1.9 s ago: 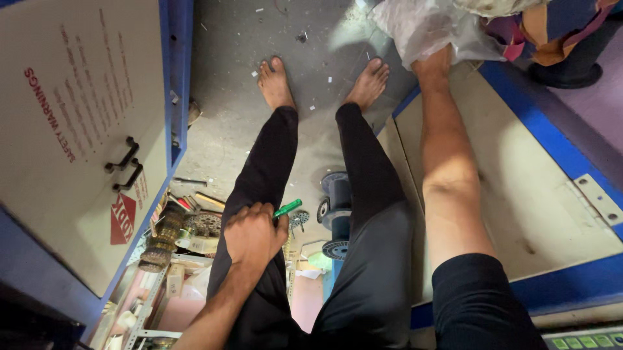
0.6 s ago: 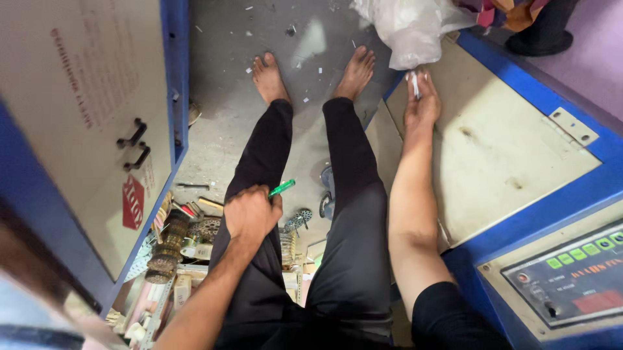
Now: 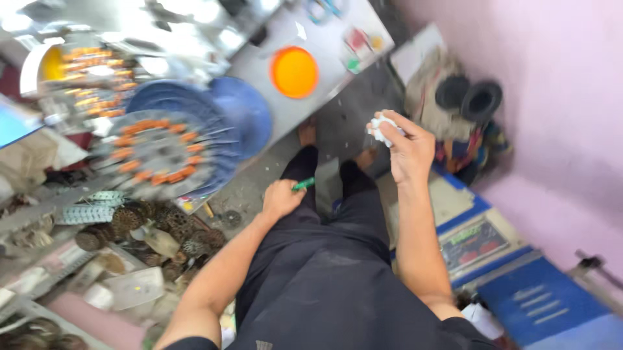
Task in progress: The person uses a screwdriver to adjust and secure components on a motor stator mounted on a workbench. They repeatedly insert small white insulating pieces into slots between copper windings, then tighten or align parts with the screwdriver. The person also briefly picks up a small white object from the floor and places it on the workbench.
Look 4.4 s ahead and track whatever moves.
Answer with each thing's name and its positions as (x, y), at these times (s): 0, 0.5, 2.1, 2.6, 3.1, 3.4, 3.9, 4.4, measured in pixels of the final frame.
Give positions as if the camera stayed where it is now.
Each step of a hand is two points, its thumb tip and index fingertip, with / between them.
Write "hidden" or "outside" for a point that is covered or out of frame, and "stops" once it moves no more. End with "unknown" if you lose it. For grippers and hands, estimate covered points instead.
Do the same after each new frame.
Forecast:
green-handled screwdriver: (301, 186) (235, 208) (281, 109) (285, 108) (289, 107) (292, 107) (289, 105) (299, 112)
handful of white insulating pieces: (384, 128) (323, 78) hidden hidden hidden hidden hidden hidden
small white scrap strip: hidden hidden hidden hidden hidden (298, 111) (295, 111) (310, 121)
left hand: (304, 190)/(297, 194) (242, 208)/(240, 212) (289, 111)/(281, 104) (291, 100)/(282, 97) (297, 100)/(291, 100) (298, 112)/(296, 111) (296, 112)/(293, 108) (308, 120)/(306, 115)
right hand: (384, 128)/(385, 116) (314, 81)/(313, 70) (343, 145)/(344, 143) (323, 154)/(327, 146) (318, 125)/(321, 120) (311, 113)/(314, 109) (313, 111)/(314, 107) (326, 134)/(330, 137)

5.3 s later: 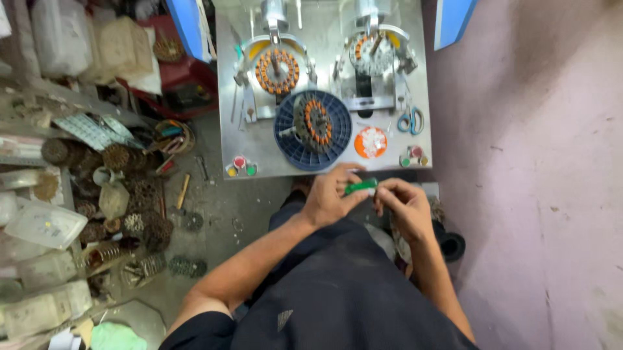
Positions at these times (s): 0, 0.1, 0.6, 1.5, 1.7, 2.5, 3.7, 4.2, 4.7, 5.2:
green-handled screwdriver: (356, 187) (342, 174) (323, 137) (299, 109) (289, 118) (326, 115) (328, 116) (322, 98) (322, 91) (320, 99)
dark stator with inner copper windings and shaft: (312, 121) (312, 121) (312, 121) (341, 110) (342, 114) (344, 78) (344, 78) (348, 76) (333, 78) (330, 89)
small white scrap strip: (369, 168) (369, 174) (361, 143) hidden hidden hidden hidden hidden hidden hidden
small white insulating piece: hidden hidden hidden hidden (400, 135) (358, 105) (355, 116) (368, 99) (354, 102) (343, 100)
left hand: (366, 190)/(363, 178) (358, 177)/(352, 147) (328, 134)/(326, 129) (322, 115)/(307, 109) (313, 109)/(304, 119) (351, 109)/(349, 99) (350, 118)/(348, 107) (345, 107)/(342, 88) (341, 105)/(341, 79) (336, 104)/(340, 90)
right hand: (379, 189)/(374, 188) (373, 177)/(372, 176) (368, 141)/(370, 140) (396, 135)/(399, 136) (401, 135)/(402, 133) (360, 113)/(366, 100) (359, 124)/(359, 111) (369, 105)/(372, 94) (357, 104)/(361, 96) (350, 101)/(346, 96)

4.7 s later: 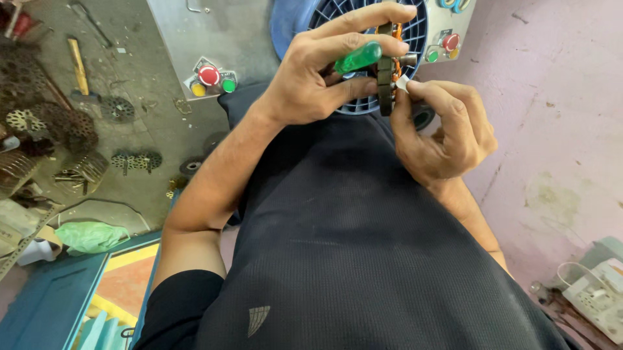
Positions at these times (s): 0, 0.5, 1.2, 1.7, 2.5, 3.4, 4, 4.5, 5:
green-handled screwdriver: (352, 60) (344, 63) (347, 70) (345, 69) (344, 67) (576, 30) outside hidden hidden
dark stator with inner copper windings and shaft: (388, 66) (376, 73) (372, 81) (368, 88) (365, 90) (404, 47) (411, 73) (416, 69) (403, 68)
small white insulating piece: (402, 84) (386, 80) (382, 83) hidden hidden hidden hidden hidden hidden
left hand: (381, 88)/(395, 49) (370, 77)/(382, 57) (371, 84)/(383, 60) (369, 99)/(380, 61) (360, 96)/(369, 68) (413, 119)/outside (407, 132)/(414, 8) (413, 125)/(404, 7) (403, 124)/(388, 11)
right hand: (403, 82)/(418, 83) (395, 81)/(395, 82) (388, 91)/(389, 86) (387, 92)/(391, 77) (376, 85)/(377, 71) (613, 26)/outside outside outside outside

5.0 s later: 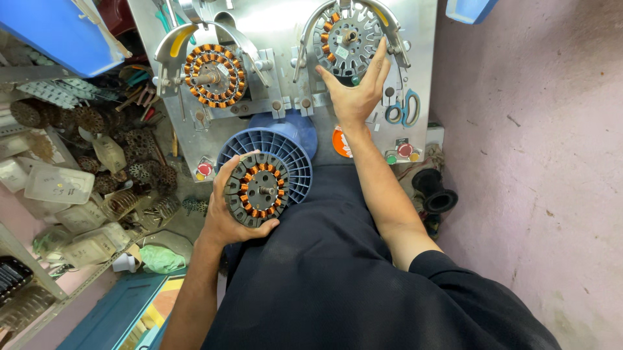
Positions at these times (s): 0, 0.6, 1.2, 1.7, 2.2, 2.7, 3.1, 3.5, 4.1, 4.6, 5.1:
green-handled screwdriver: hidden (377, 84) (418, 125) (394, 61) (396, 71) (376, 144) (385, 136) (387, 138) (406, 129) (430, 137) (415, 142)
dark stator with inner copper windings and shaft: (257, 190) (256, 179) (296, 175) (296, 175) (296, 175) (232, 189) (238, 172) (239, 161) (254, 160) (334, 145) (331, 132)
left hand: (277, 223)/(236, 158) (272, 220)/(233, 153) (312, 92)/(306, 60) outside outside (202, 155)/(202, 143) (212, 173)/(214, 157) (224, 174)/(212, 150) (235, 175)/(231, 169) (305, 165)/(303, 161) (297, 169)/(293, 157)
right hand: (317, 66)/(385, 35) (361, 85)/(392, 63) (411, 112)/(422, 109) (361, 59)/(419, 25) (368, 69)/(414, 30) (372, 149)/(375, 134) (374, 144)/(387, 125) (379, 143)/(394, 120) (396, 134)/(405, 110) (434, 129)/(464, 118) (397, 145)/(463, 128)

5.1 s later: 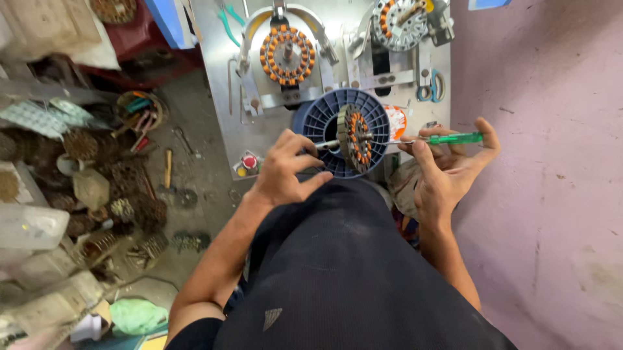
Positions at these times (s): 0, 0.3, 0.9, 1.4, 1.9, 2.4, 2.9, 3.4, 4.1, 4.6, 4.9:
green-handled screwdriver: (435, 140) (386, 150) (363, 167) (352, 164) (369, 137) (339, 145) (408, 132) (397, 127) (388, 166) (387, 165) (384, 173)
dark stator with inner copper windings and shaft: (354, 139) (322, 137) (315, 136) (316, 134) (311, 133) (315, 136) (323, 126) (320, 118) stops
left hand: (325, 176)/(321, 164) (334, 185)/(309, 108) (340, 175)/(326, 114) (323, 152)/(329, 125) (318, 147)/(326, 129) (322, 150)/(330, 133) (299, 135)/(308, 111) (290, 126)/(302, 112) (348, 153)/(346, 145) (347, 158)/(344, 146) (344, 158)/(343, 147)
right hand: (421, 143)/(476, 124) (369, 151)/(425, 140) (349, 161)/(387, 168) (335, 154)/(361, 170) (354, 134)/(390, 127) (331, 139)/(343, 135) (399, 125)/(397, 118) (388, 126)/(394, 123) (362, 147)/(363, 140) (358, 152)/(361, 143) (353, 160)/(358, 148)

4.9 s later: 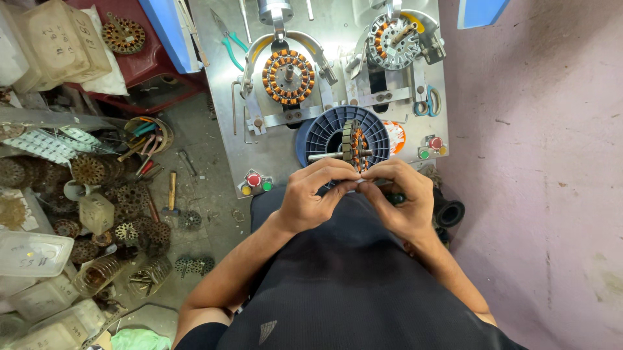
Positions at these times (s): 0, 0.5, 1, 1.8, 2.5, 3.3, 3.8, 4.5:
green-handled screwdriver: (395, 197) (402, 187) (394, 187) (393, 158) (382, 122) (379, 118) (394, 138) (377, 159)
dark stator with inner copper windings and shaft: (354, 148) (355, 154) (355, 150) (350, 148) (348, 146) (343, 133) (335, 129) (346, 133)
small white insulating piece: (359, 180) (369, 162) (366, 157) hidden hidden hidden hidden hidden
left hand: (355, 184)/(353, 174) (349, 171)/(348, 144) (352, 165)/(364, 137) (349, 154)/(359, 135) (345, 151)/(354, 122) (339, 139)/(342, 115) (354, 161)/(342, 102) (340, 149)/(348, 122)
right hand: (363, 184)/(368, 173) (369, 168)/(376, 158) (366, 162)/(375, 160) (366, 159)/(367, 149) (360, 148)/(357, 137) (360, 135)/(360, 121) (406, 121)/(419, 117) (361, 150)/(394, 164)

